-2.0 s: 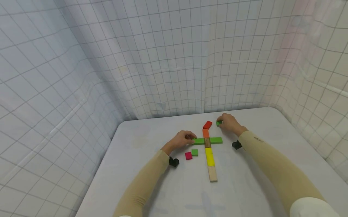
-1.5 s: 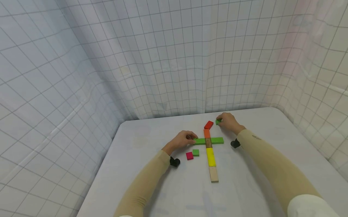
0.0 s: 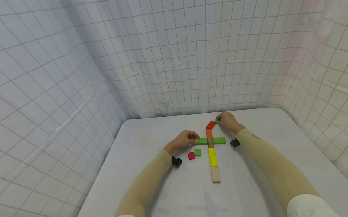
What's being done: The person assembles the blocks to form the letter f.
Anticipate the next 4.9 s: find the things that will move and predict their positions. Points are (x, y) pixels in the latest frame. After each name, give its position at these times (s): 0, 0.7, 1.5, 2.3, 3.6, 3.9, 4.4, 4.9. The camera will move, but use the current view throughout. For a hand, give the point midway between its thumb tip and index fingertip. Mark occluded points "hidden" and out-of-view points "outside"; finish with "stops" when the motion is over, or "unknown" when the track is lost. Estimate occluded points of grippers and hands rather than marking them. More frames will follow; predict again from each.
right hand: (212, 121) (212, 120) (205, 120) (195, 136) (192, 153) (192, 153) (192, 152) (192, 150)

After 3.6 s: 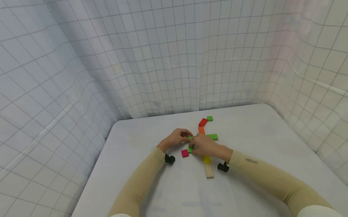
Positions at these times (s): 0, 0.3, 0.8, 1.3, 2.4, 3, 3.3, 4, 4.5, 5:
small green square block: (190, 150) (191, 150) (191, 150) (192, 148) (195, 140) (199, 134) (202, 129) (210, 125) (214, 124) (216, 122)
right hand: (185, 151) (185, 151) (185, 150) (185, 148) (190, 141) (194, 134) (196, 131) (204, 125) (208, 124) (211, 123)

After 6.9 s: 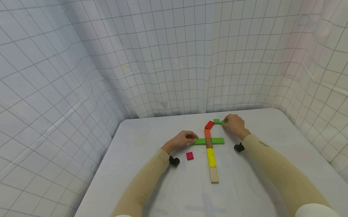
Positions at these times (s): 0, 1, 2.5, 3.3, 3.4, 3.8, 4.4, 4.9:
right hand: (219, 123) (216, 122) (198, 133) (187, 146) (186, 148) (184, 154) (184, 156) (184, 157)

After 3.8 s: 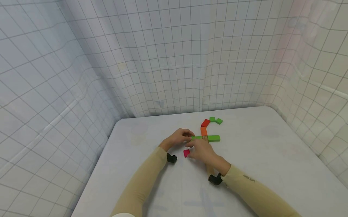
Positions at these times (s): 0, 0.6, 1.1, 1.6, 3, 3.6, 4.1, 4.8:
small magenta square block: (186, 153) (187, 154) (187, 155) (189, 153) (194, 143) (200, 138) (204, 134) (212, 129)
right hand: (181, 151) (181, 154) (181, 155) (182, 154) (188, 144) (193, 139) (199, 135) (205, 128)

